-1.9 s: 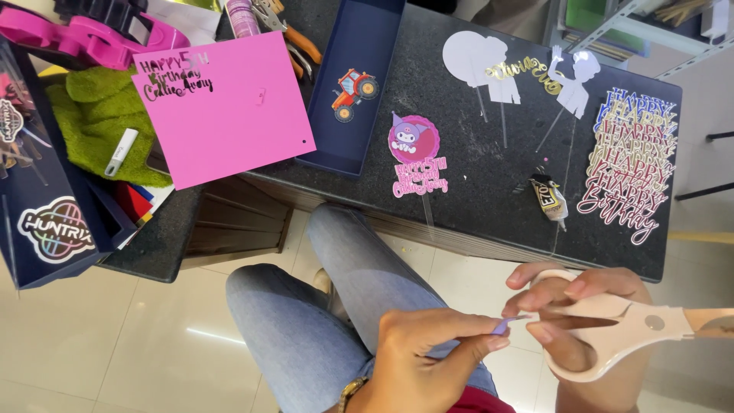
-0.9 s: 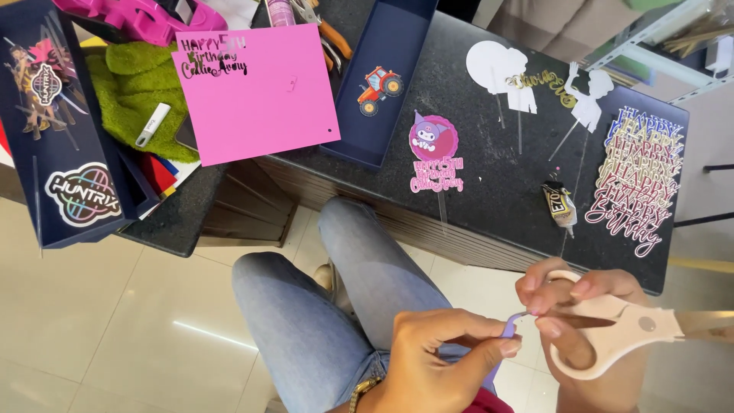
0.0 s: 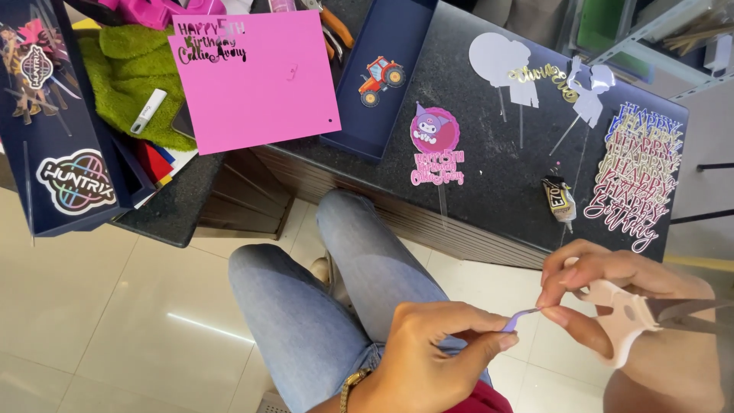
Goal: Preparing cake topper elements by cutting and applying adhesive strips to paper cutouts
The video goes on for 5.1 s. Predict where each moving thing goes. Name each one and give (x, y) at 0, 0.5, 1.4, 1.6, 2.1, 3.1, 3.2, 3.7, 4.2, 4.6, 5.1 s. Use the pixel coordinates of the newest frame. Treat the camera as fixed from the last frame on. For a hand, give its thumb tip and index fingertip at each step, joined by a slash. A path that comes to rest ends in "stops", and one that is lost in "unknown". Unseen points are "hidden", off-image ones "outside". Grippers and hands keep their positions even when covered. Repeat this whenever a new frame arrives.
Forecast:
white-handled scissors: (633, 314) (578, 302) (551, 320) (531, 338) (523, 353) (527, 356) (526, 356) (529, 361) (534, 371) (532, 376) (539, 370)
purple tweezers: (508, 328) (501, 347) (489, 328) (475, 341) (474, 353) (477, 355) (477, 355) (472, 361) (466, 370) (464, 376) (463, 378)
tiny pink paper cutout: (535, 308) (533, 309) (520, 308) (512, 325) (511, 339) (515, 341) (514, 341) (511, 349) (506, 358) (503, 365) (498, 375)
left hand: (513, 333)/(511, 328) (519, 338)/(509, 338) (495, 333)/(484, 339) (479, 347)/(476, 352) (472, 361)/(469, 369) (478, 364)/(476, 371) (475, 363)/(473, 372) (467, 366)/(469, 374) (455, 375)/(458, 392) (452, 380)/(454, 398) (451, 382)/(447, 405)
right hand: (550, 310)/(562, 281) (528, 346)/(521, 281) (560, 383)/(501, 311) (554, 394)/(494, 360) (536, 402)/(487, 371) (539, 407)/(504, 378) (539, 407)/(498, 377) (544, 407)/(487, 367) outside/(498, 381) outside/(500, 389) outside/(508, 379)

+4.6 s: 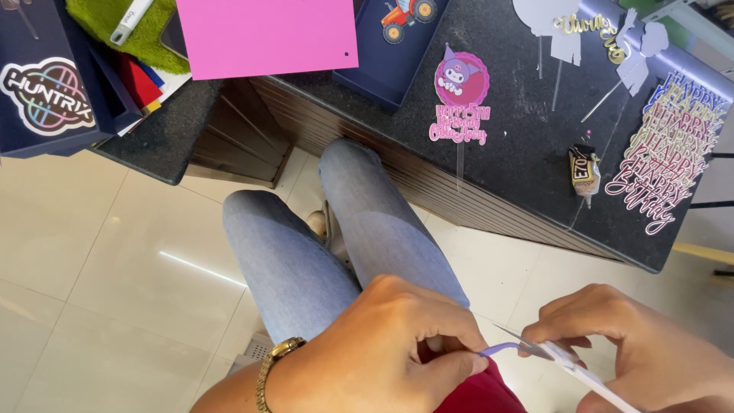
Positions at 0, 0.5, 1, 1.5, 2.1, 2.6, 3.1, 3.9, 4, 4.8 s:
white-handled scissors: (554, 354) (562, 349) (458, 263) (472, 256) (527, 320) (514, 318) (506, 303) (513, 335) (513, 338) (514, 343)
purple tweezers: (487, 351) (486, 353) (479, 310) (465, 334) (495, 350) (477, 331) (504, 363) (508, 364) (508, 366) (499, 369)
tiny pink paper cutout: (533, 344) (527, 354) (515, 287) (487, 281) (507, 305) (499, 317) (506, 321) (515, 326) stops
left hand: (473, 353)/(474, 373) (471, 355)/(466, 379) (486, 314)/(475, 326) (485, 313)/(473, 312) (508, 339)/(487, 349) (487, 337)/(485, 333) (534, 379)/(504, 382) (521, 370)/(500, 375) (521, 373)/(498, 375) (514, 367)/(492, 381)
right hand: (582, 410)/(512, 362) (589, 412)/(521, 353) (468, 273)/(454, 251) (484, 269)/(474, 244) (524, 376)/(474, 292) (502, 371)/(483, 290) (503, 288)/(481, 293) (481, 345)/(489, 317) (476, 348)/(475, 318) (478, 354)/(482, 315)

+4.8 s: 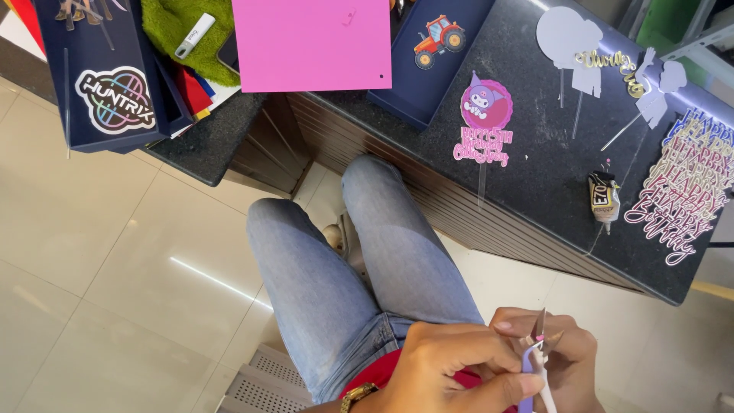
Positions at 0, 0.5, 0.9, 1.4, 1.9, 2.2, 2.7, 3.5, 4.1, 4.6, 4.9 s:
white-handled scissors: (538, 356) (540, 357) (540, 359) (540, 359) (540, 359) (539, 359) (544, 362) (607, 313) (616, 215) (522, 227) (518, 220)
purple tweezers: (526, 375) (527, 377) (525, 377) (522, 378) (521, 378) (520, 380) (516, 378) (499, 380) (473, 294) (445, 225) (444, 221)
tiny pink paper cutout: (539, 338) (541, 340) (540, 341) (540, 340) (540, 340) (540, 341) (537, 342) (530, 343) (502, 264) (487, 223) (486, 218)
left hand: (541, 374)/(520, 386) (542, 375)/(525, 382) (538, 376)/(518, 385) (538, 373)/(516, 381) (538, 374)/(517, 383) (535, 377)/(524, 381) (532, 376)/(515, 383) (514, 373)/(497, 378) (483, 280)/(486, 278) (488, 223)/(489, 227) (487, 221)/(484, 229)
right hand: (502, 364)/(507, 327) (509, 366)/(512, 329) (500, 360)/(501, 334) (500, 358)/(499, 333) (498, 359)/(499, 336) (500, 362)/(500, 338) (520, 384)/(507, 335) (538, 347)/(550, 301) (557, 226)/(574, 202) (488, 233)/(502, 211) (490, 229)/(498, 207)

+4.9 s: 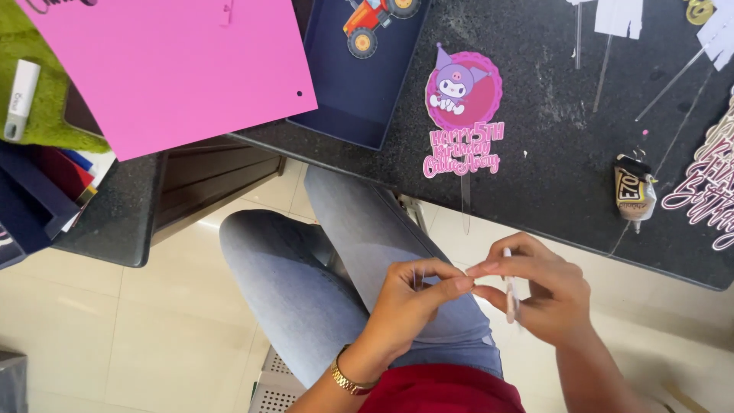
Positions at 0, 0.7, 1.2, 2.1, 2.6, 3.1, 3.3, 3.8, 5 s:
white-handled scissors: (509, 289) (550, 147) stops
purple tweezers: (417, 280) (402, 340) outside outside outside (602, 397) (566, 222) (514, 158) (515, 161)
tiny pink paper cutout: (469, 276) (465, 322) (465, 377) outside outside (496, 368) (488, 211) (455, 159) (462, 166)
left hand: (470, 278)/(469, 285) (461, 325)/(461, 325) (429, 402)/(429, 409) outside outside (425, 377)/(430, 369) (404, 238)/(397, 221) (436, 159)/(435, 151) (434, 152)/(440, 153)
right hand: (474, 293)/(482, 269) (481, 306)/(488, 305) (439, 397)/(435, 397) outside outside (578, 389)/(567, 375) (545, 213)/(565, 213) (497, 151)/(522, 157) (504, 153)/(528, 161)

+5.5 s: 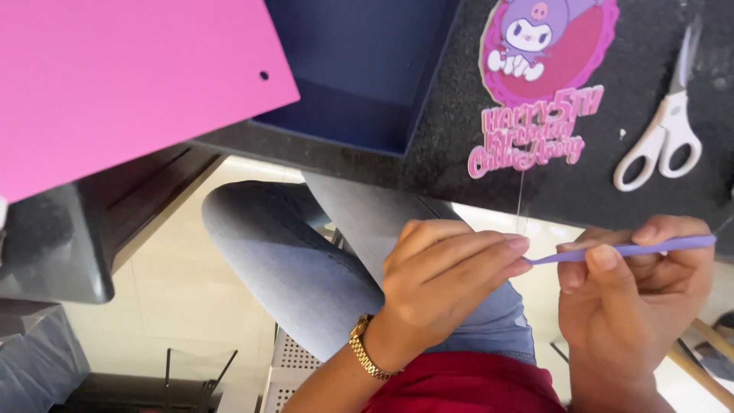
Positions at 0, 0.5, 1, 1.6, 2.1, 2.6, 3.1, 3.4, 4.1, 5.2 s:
white-handled scissors: (672, 112) (672, 112) (672, 112) (672, 112) (672, 112) (659, 103) (638, 99) (632, 119) (679, 205) outside
purple tweezers: (625, 249) (618, 390) outside outside outside outside stops
small pink paper scrap: outside outside outside outside outside outside outside outside (57, 112) outside
left hand: (527, 259)/(523, 249) outside (398, 367)/(400, 365) (383, 268)/(391, 259) (348, 241)/(331, 270) (78, 87)/(12, 30) outside outside unknown
right hand: (598, 245)/(643, 246) outside outside outside outside (634, 140)/(655, 126) (631, 142)/(674, 104) (620, 158)/(675, 118) (612, 227)/(611, 194) outside

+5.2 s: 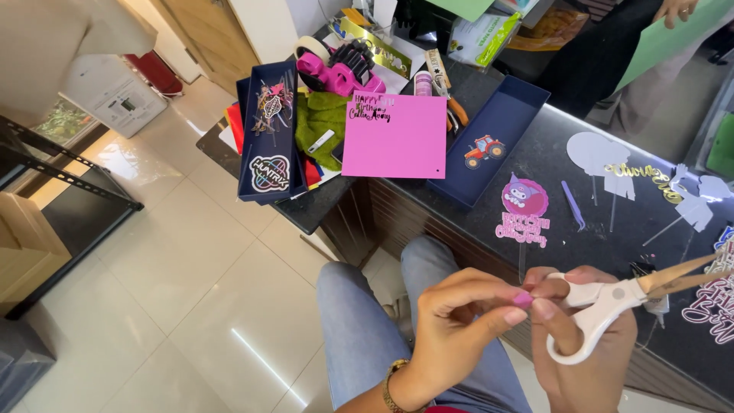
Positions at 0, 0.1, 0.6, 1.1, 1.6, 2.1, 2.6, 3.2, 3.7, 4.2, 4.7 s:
white-handled scissors: (619, 295) (614, 305) (619, 332) (607, 319) (582, 304) (503, 371) (517, 381) (526, 386) (522, 380) (516, 384) (517, 380)
small pink paper scrap: (522, 301) (517, 299) (518, 329) (518, 326) (503, 333) (479, 320) (492, 348) stops
left hand: (522, 310)/(522, 299) (519, 306)/(519, 300) (509, 334)/(522, 339) (504, 337)/(519, 342) (505, 351)/(513, 319) (490, 340)/(483, 313) (499, 368)/(499, 316) (485, 362)/(503, 296) (491, 363)/(503, 283) (484, 367)/(509, 284) (485, 358)/(507, 280)
right hand: (538, 304)/(576, 280) (533, 311)/(572, 285) (545, 353)/(571, 318) (536, 347)/(562, 310) (524, 342)/(540, 300) (516, 410)/(482, 384) (509, 398)/(488, 396) (510, 368)/(505, 401) (509, 383)/(494, 390) (487, 372)/outside (502, 391)/(493, 391)

